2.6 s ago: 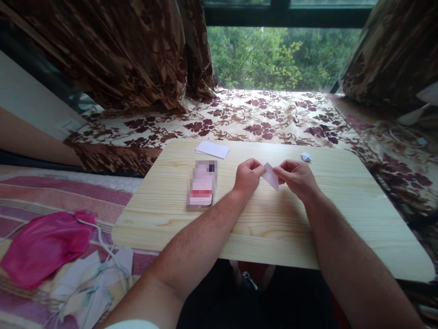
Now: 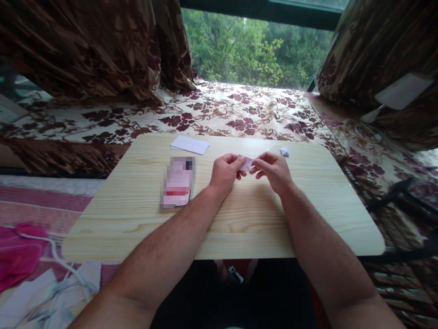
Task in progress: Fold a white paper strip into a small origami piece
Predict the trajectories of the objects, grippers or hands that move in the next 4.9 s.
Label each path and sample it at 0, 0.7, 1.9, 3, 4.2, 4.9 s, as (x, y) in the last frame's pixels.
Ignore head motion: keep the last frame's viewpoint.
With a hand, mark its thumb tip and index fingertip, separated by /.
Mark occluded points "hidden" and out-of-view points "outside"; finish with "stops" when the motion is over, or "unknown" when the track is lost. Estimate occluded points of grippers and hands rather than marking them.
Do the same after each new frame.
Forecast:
left hand: (249, 157)/(245, 162) (250, 161)/(248, 164) (251, 166)/(248, 164) (253, 166)/(249, 156) (256, 170)/(252, 155) (259, 173)/(256, 158)

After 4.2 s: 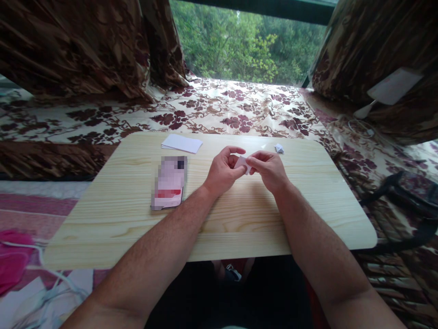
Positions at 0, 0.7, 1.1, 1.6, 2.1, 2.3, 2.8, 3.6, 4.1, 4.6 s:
white folded paper: (242, 164) (244, 166) (246, 168) (247, 170) (244, 165) (243, 166) (240, 163) (241, 169) (240, 166) (241, 172)
left hand: (249, 168)/(245, 153) (252, 171)/(249, 156) (252, 173)/(250, 156) (254, 175)/(251, 157) (249, 170)/(247, 154) (250, 170)/(247, 159) (247, 166)/(244, 160) (243, 158)/(241, 167) (240, 158)/(237, 164) (245, 163)/(241, 167)

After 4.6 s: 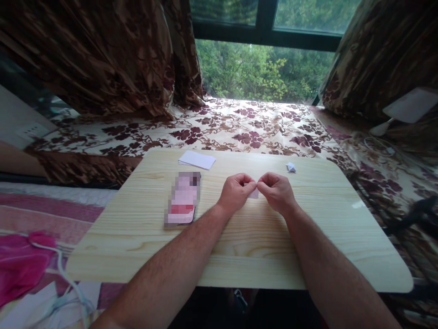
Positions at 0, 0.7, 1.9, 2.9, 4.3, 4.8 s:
white folded paper: (254, 192) (252, 191) (248, 184) (249, 184) (249, 186) (257, 184)
left hand: (258, 183)/(254, 187) (255, 183)/(252, 186) (257, 182)/(253, 181) (254, 177)/(250, 179) (253, 177)/(250, 181) (259, 180)/(253, 188)

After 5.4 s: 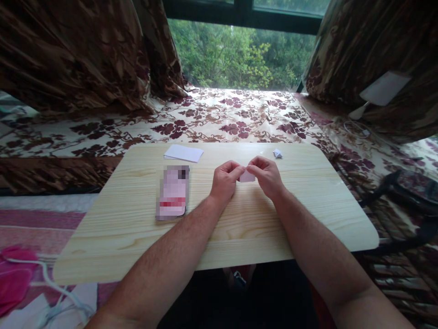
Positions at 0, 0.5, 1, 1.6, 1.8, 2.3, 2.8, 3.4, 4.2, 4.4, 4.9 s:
white folded paper: (246, 175) (247, 176) (245, 177) (240, 165) (241, 166) (245, 168) (249, 168) (243, 164) (241, 164) (243, 166) (248, 168)
left hand: (246, 168)/(241, 174) (247, 169)/(242, 174) (247, 167)/(241, 172) (238, 162)/(230, 161) (241, 164)/(235, 159) (241, 164)/(241, 165) (245, 165)/(244, 167) (242, 166)/(238, 166) (243, 165)/(239, 165) (243, 165)/(241, 166) (248, 166)/(245, 163)
right hand: (247, 167)/(251, 171) (247, 168)/(251, 173) (247, 170)/(253, 173) (242, 174)/(246, 155) (242, 170)/(243, 160) (250, 160)/(247, 157) (252, 159)/(254, 151) (239, 174)/(249, 160) (241, 170)/(245, 158) (245, 166)/(247, 157) (252, 165)/(251, 162)

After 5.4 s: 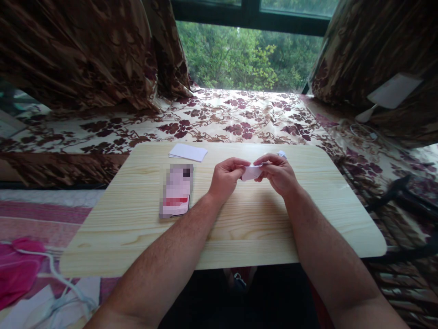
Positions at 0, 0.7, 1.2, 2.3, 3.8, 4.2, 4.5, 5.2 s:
white folded paper: (251, 173) (249, 173) (247, 170) (243, 168) (249, 171) (254, 171) (251, 173) (246, 175)
right hand: (260, 168)/(257, 165) (253, 169)/(255, 162) (251, 171)/(252, 162) (256, 167)/(258, 161) (251, 168)/(253, 163) (256, 164)/(255, 159) (253, 166)/(252, 160) (248, 171)/(248, 163)

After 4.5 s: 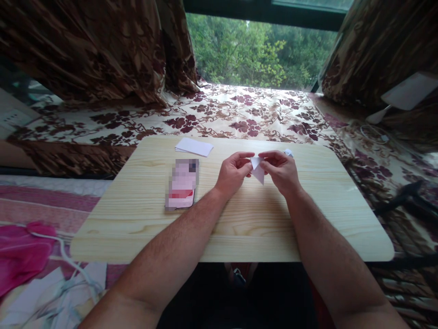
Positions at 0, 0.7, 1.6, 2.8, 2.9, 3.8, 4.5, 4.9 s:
white folded paper: (257, 169) (252, 171) (250, 170) (253, 170) (253, 170) (251, 172) (252, 160) (257, 163)
left hand: (255, 165)/(255, 156) (253, 165)/(253, 155) (249, 158)/(248, 156) (251, 163)/(250, 153) (250, 163)/(249, 154) (245, 161)/(240, 155) (254, 161)/(249, 165) (257, 164)/(252, 170)
right hand: (260, 162)/(259, 156) (255, 167)/(254, 159) (254, 169)/(253, 165) (255, 162)/(257, 167) (255, 162)/(258, 166) (258, 168)/(257, 166) (259, 161)/(261, 154) (259, 160)/(261, 164)

